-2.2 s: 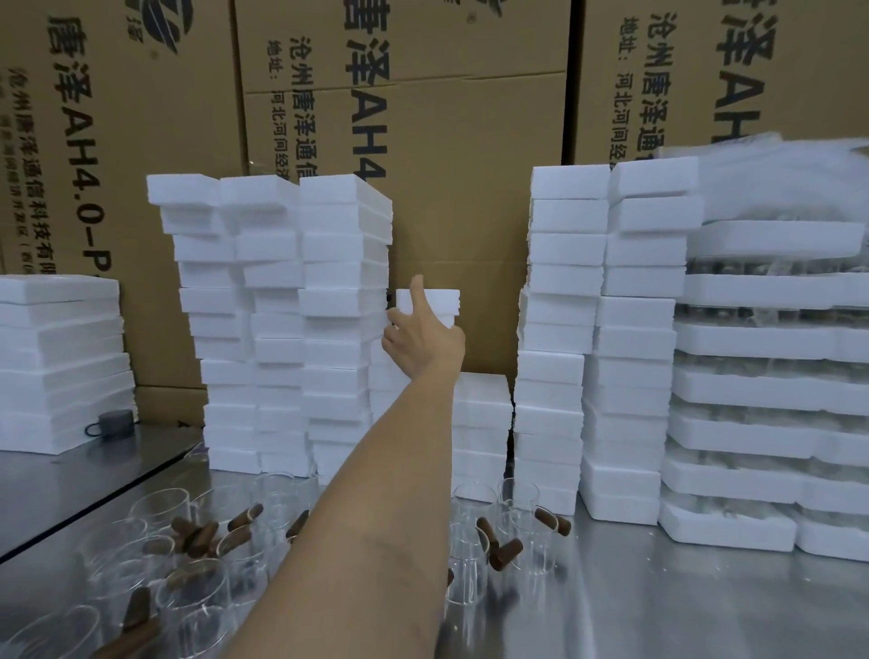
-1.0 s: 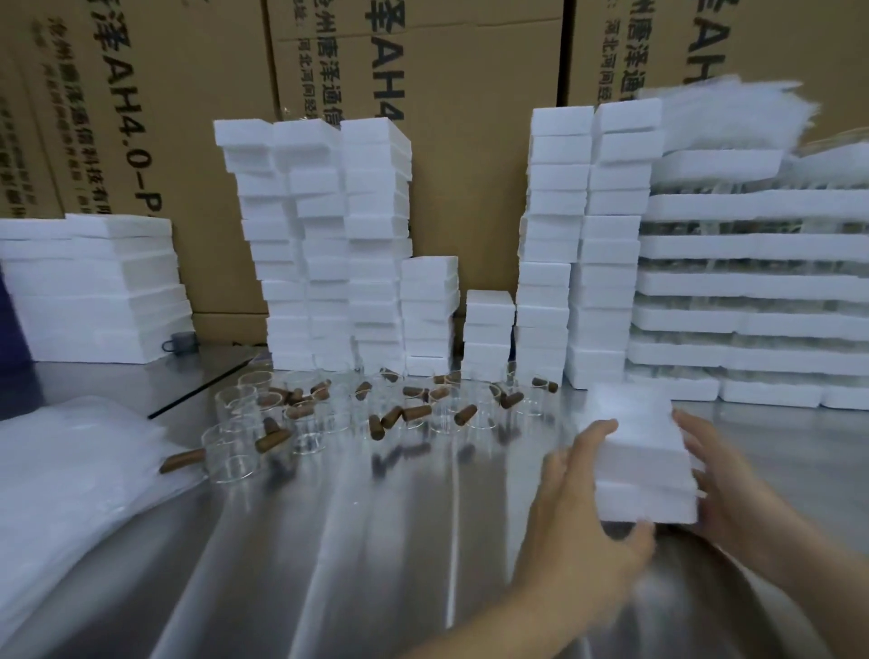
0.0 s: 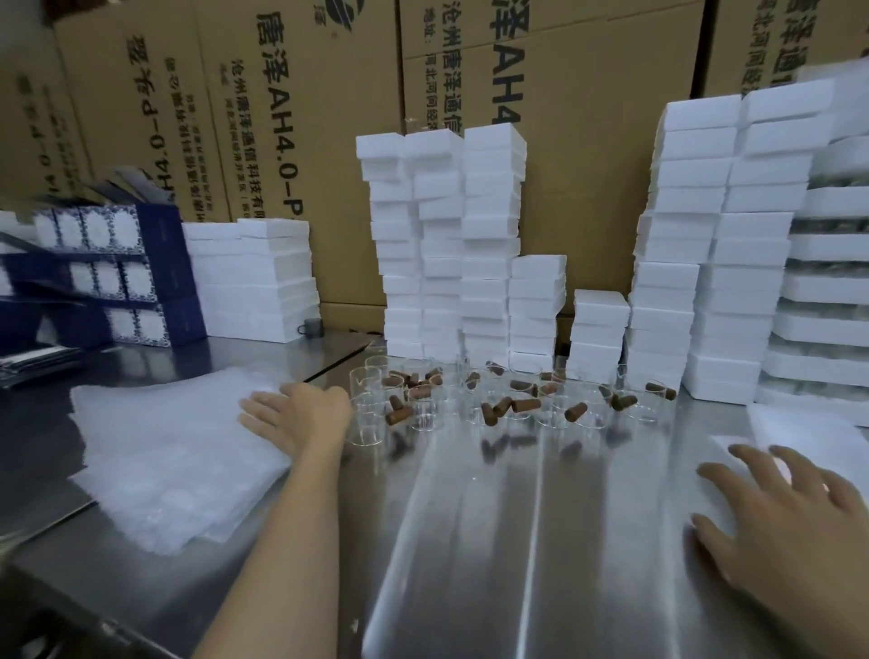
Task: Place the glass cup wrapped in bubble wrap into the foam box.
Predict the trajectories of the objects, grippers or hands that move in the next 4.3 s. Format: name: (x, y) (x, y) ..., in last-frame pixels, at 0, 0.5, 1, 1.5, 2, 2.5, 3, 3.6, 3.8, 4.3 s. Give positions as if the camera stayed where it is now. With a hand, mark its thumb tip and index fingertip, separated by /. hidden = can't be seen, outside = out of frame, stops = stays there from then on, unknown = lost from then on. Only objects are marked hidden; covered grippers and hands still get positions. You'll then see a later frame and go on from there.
white foam box half: (811, 438) (811, 438) (811, 438) (864, 464) (768, 442) (787, 448) (839, 452) (862, 458) (865, 467) (865, 467)
bubble wrap sheet: (183, 448) (184, 442) (418, 360) (505, 479) (558, 499) stops
bubble wrap sheet: hidden hidden (474, 323) (624, 523) stops
glass cup with wooden handle: (365, 420) (365, 420) (365, 420) (365, 420) (365, 420) (362, 419) (368, 417) (542, 405) (600, 429) (667, 406)
left hand: (321, 402)/(281, 396) (309, 407)/(261, 403) (499, 381)/(483, 324) (630, 472)/(626, 448) (536, 415)/(540, 402) (403, 413)/(379, 396) (396, 434)/(392, 399) (581, 363)/(554, 382) (624, 395)/(582, 416) (616, 384)/(631, 419)
right hand: (710, 541)/(723, 497) (700, 543)/(708, 497) (717, 540)/(727, 508) (752, 508)/(728, 459) (836, 524)/(762, 475) (784, 493)/(736, 452) (800, 515)/(769, 475) (731, 490)/(737, 461) (656, 511)/(658, 486) (691, 456)/(704, 489)

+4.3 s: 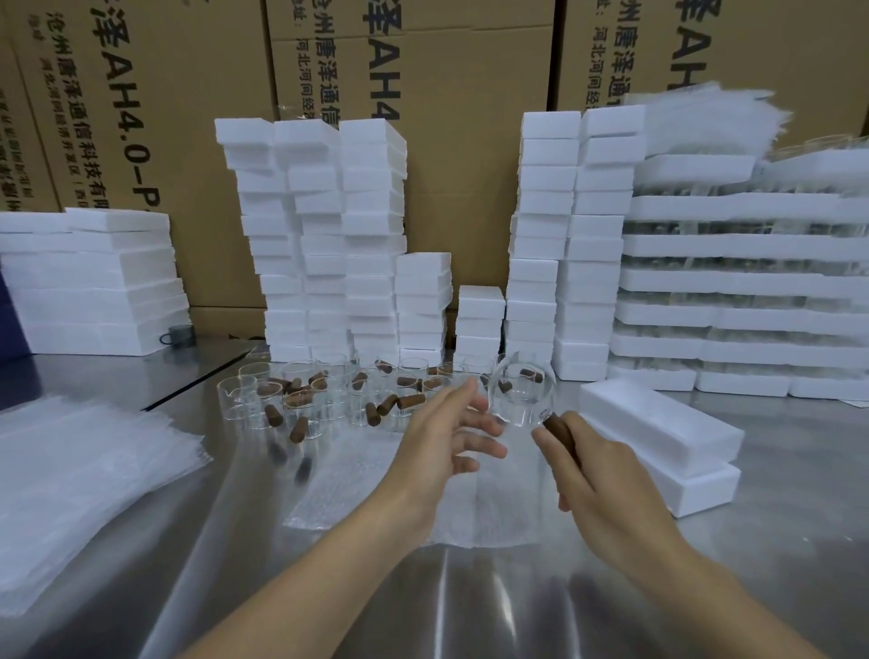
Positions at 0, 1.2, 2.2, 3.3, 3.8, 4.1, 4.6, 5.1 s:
glass cup with wooden handle: (521, 390) (510, 360) (519, 360) (534, 359) (520, 365) (519, 366) (514, 361) (497, 379)
left hand: (476, 373)/(491, 405) (515, 396)/(535, 391) (516, 393)/(536, 391) (526, 404)/(492, 339) (512, 402)/(476, 351) (513, 401)/(477, 352) (511, 399)/(475, 346) (532, 408)/(473, 332)
right hand: (539, 433)/(551, 461) (518, 444)/(504, 441) (519, 448)/(502, 450) (562, 405)/(545, 457) (554, 407)/(540, 459) (556, 405)/(539, 455) (561, 396)/(536, 447) (578, 389)/(546, 439)

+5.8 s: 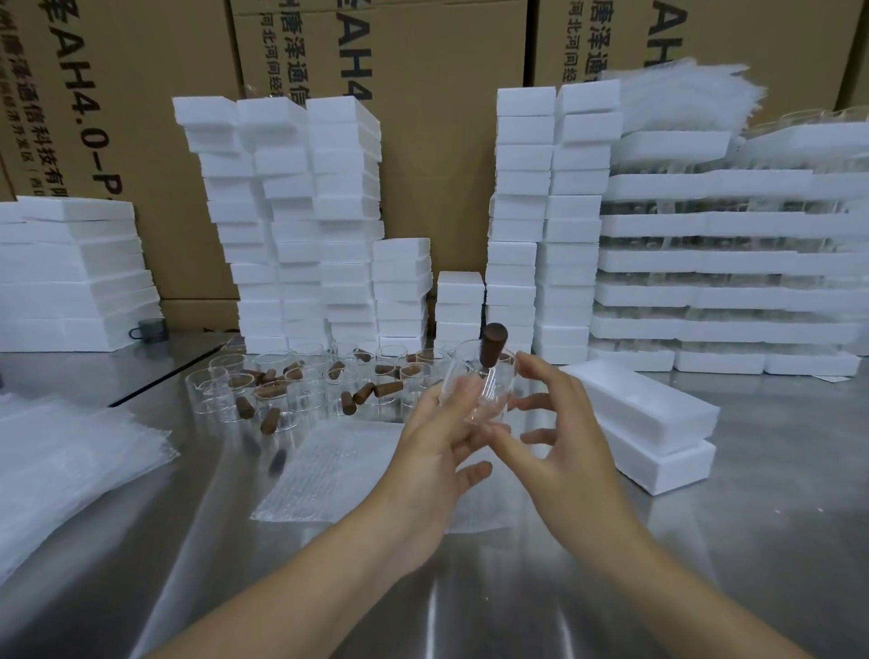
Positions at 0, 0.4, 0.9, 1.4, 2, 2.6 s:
glass cup with wooden handle: (479, 379) (494, 384) (487, 388) (491, 391) (483, 393) (514, 367)
left hand: (487, 375)/(481, 366) (482, 382)/(494, 392) (454, 382)/(500, 405) (471, 378)/(507, 421) (468, 372)/(489, 397) (483, 416)/(478, 415)
right hand: (485, 425)/(515, 356) (491, 417)/(520, 351) (486, 434)/(507, 372) (491, 428)/(514, 366) (481, 432)/(504, 382) (544, 398)/(529, 417)

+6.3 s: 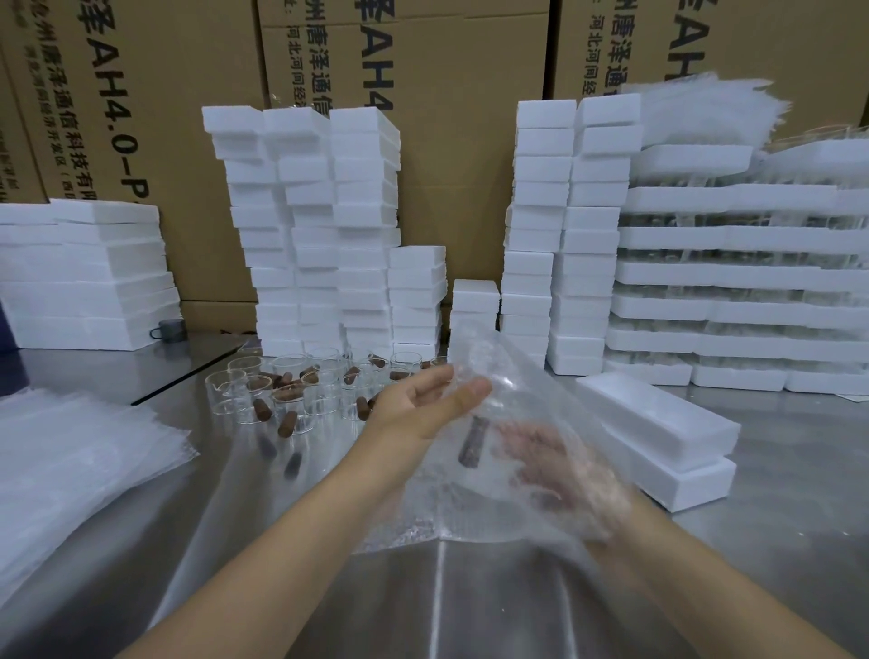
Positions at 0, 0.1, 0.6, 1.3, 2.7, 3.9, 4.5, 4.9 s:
bubble wrap sheet: (516, 435) (493, 408) (502, 422) (492, 429) (479, 471) (490, 442) (497, 433) (441, 391)
glass cup with wooden handle: (485, 391) (463, 376) (478, 397) (495, 406) (482, 444) (487, 431) (490, 422) (426, 392)
left hand: (485, 379)/(466, 360) (456, 353)/(445, 349) (474, 368)/(473, 366) (495, 390)/(494, 407) (488, 392)/(497, 391) (528, 424)/(499, 387) (511, 441)/(494, 390) (459, 392)/(421, 374)
right hand: (514, 443)/(496, 437) (535, 412)/(516, 408) (516, 427)/(548, 371) (519, 437)/(511, 444) (507, 447)/(495, 409) (487, 473)/(502, 433) (520, 440)/(496, 416) (638, 437)/(647, 397)

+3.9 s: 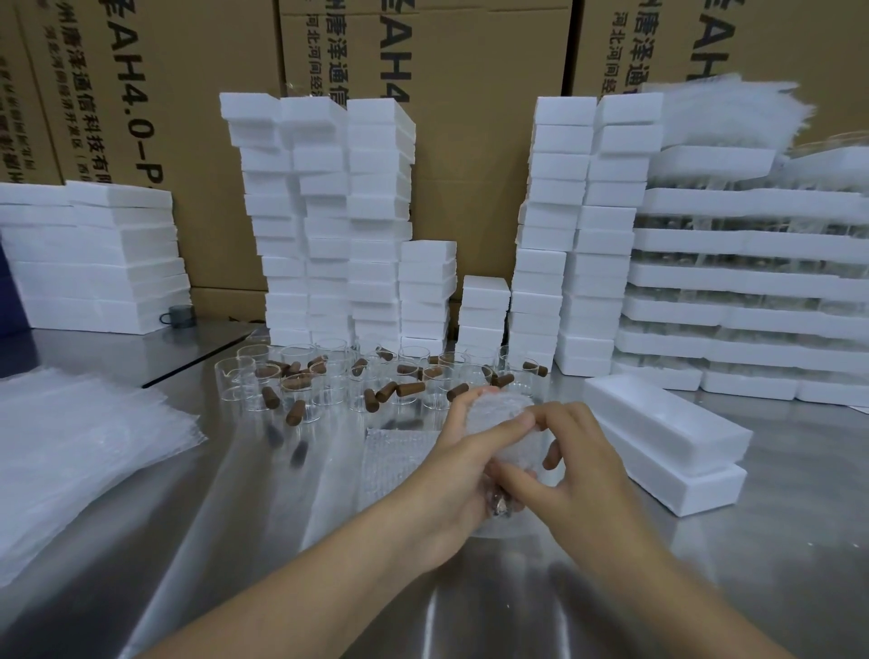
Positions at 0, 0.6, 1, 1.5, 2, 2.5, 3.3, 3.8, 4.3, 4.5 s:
white foam box half: (668, 420) (668, 420) (664, 408) (490, 462) (498, 475) (505, 480) stops
white foam box half: (675, 476) (675, 476) (675, 476) (675, 476) (675, 476) (675, 476) (675, 476) (633, 439) (585, 375) (533, 379)
bubble wrap sheet: (502, 438) (510, 429) (453, 385) (465, 357) (478, 432) (483, 444) stops
glass cup with wooden handle: (500, 427) (503, 418) (437, 386) (447, 362) (465, 431) (472, 441) stops
left hand: (539, 421)/(510, 384) (522, 438)/(505, 386) (470, 387)/(430, 368) (483, 381)/(444, 330) (497, 454)/(471, 397) (480, 430)/(481, 399) (428, 409)/(439, 421) (419, 415)/(430, 416) (445, 400)/(458, 331) (463, 402)/(481, 345)
right hand: (496, 469)/(513, 429) (531, 437)/(508, 412) (648, 440)/(658, 400) (514, 481)/(509, 451) (519, 490)/(521, 467) (527, 459)/(534, 451) (558, 453)/(567, 466) (628, 455)/(630, 436) (593, 412)/(585, 398) (558, 422)/(545, 403)

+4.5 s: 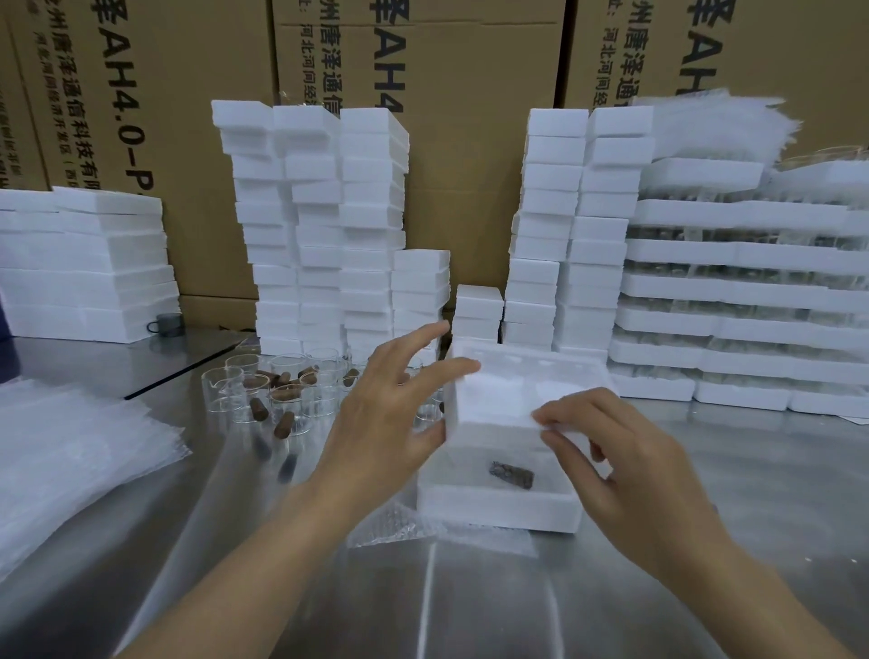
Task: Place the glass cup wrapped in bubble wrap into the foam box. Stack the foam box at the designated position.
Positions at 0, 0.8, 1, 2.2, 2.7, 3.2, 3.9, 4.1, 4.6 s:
white foam box half: (500, 493) (500, 493) (500, 493) (492, 504) (495, 503) (495, 498) (503, 449) (490, 446) (464, 427)
white foam box half: (527, 394) (498, 436) (496, 442) (496, 451) (498, 444) (490, 430) (485, 364) (478, 362) (475, 357)
left hand: (455, 415)/(474, 356) (447, 403)/(439, 412) (445, 405)/(436, 412) (446, 417)/(446, 455) (451, 420)/(451, 455) (451, 419)/(453, 455) (451, 388)/(459, 387) (449, 386)/(448, 369) (464, 353)/(414, 332)
right hand: (552, 436)/(540, 416) (568, 417)/(570, 416) (566, 426)/(564, 428) (532, 515)/(542, 421) (540, 486)/(544, 418) (534, 514)/(542, 420) (545, 487)/(564, 383) (579, 415)/(570, 366) (517, 463)/(499, 471)

